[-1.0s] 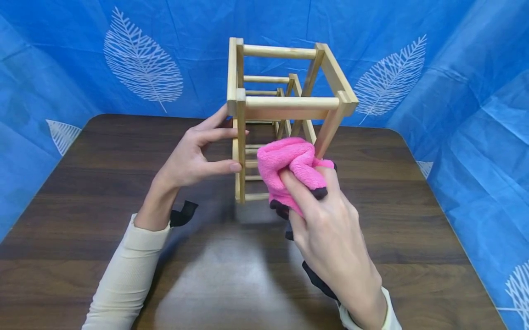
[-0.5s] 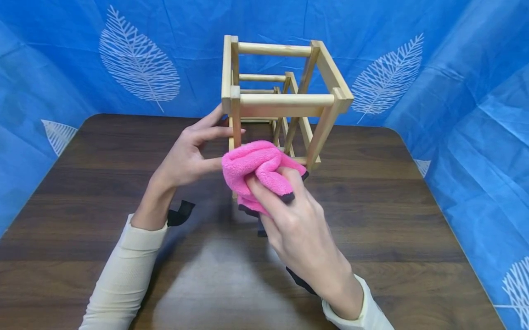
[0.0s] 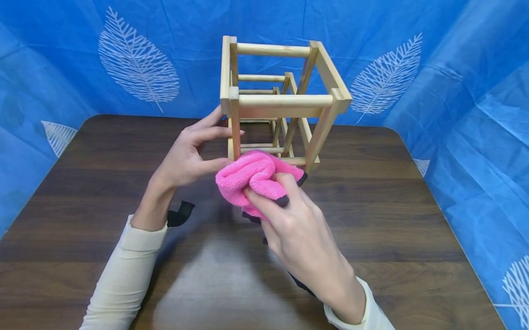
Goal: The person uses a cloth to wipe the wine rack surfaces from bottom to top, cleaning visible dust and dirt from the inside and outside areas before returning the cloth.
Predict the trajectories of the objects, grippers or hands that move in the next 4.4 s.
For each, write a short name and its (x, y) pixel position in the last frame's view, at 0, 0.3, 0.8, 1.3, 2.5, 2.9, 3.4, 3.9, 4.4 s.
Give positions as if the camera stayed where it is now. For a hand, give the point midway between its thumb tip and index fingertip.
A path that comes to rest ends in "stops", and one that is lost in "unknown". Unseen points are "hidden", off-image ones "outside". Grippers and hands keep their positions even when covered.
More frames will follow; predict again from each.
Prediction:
pink cloth with black trim: (255, 182) (248, 192) (248, 205) (252, 206) (260, 196) (252, 203) (273, 191) (298, 177) (328, 161)
right hand: (251, 203) (250, 211) (251, 222) (260, 225) (265, 215) (256, 223) unknown

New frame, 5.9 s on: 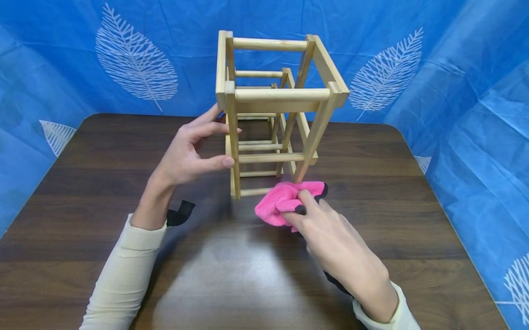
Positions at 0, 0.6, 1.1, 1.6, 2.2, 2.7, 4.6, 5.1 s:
wooden wine rack: (270, 115) (270, 114) (266, 119) (258, 120) (234, 116) (230, 116) (251, 116) (251, 114)
pink cloth with black trim: (287, 204) (311, 195) (380, 157) (382, 156) (382, 155) (378, 156) hidden (369, 149)
left hand: (237, 145) (238, 147) (233, 148) (226, 140) (191, 123) (182, 122) (172, 94) (184, 99)
right hand: (297, 222) (317, 211) (375, 173) (376, 172) (375, 171) (371, 170) unknown

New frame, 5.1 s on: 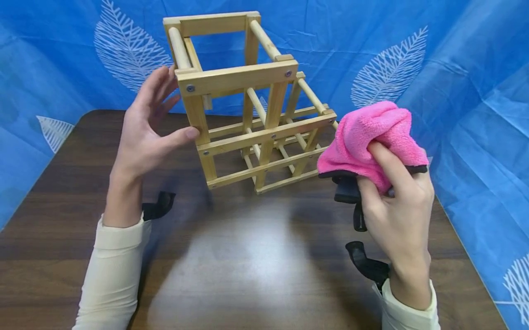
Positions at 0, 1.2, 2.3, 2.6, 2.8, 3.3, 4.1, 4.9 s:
pink cloth with black trim: (374, 147) (331, 144) (211, 149) (204, 153) (219, 150) (306, 144) (321, 153) (264, 165)
left hand: (184, 94) (187, 109) (188, 111) (188, 111) (187, 113) (189, 106) (189, 104) (188, 111)
right hand: (366, 156) (325, 149) (210, 164) (206, 165) (225, 162) (305, 153) (321, 164) (261, 178)

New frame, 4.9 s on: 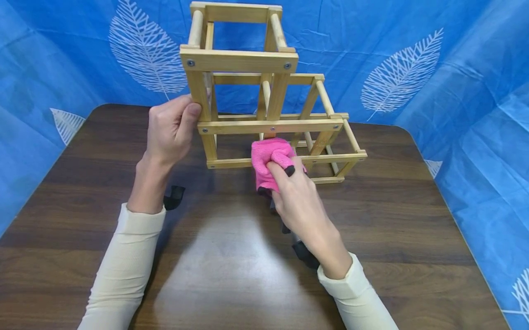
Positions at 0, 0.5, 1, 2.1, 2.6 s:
pink cloth with black trim: (274, 163) (229, 168) (260, 167) (302, 187) (293, 219)
right hand: (271, 177) (231, 181) (266, 178) (306, 199) (294, 219)

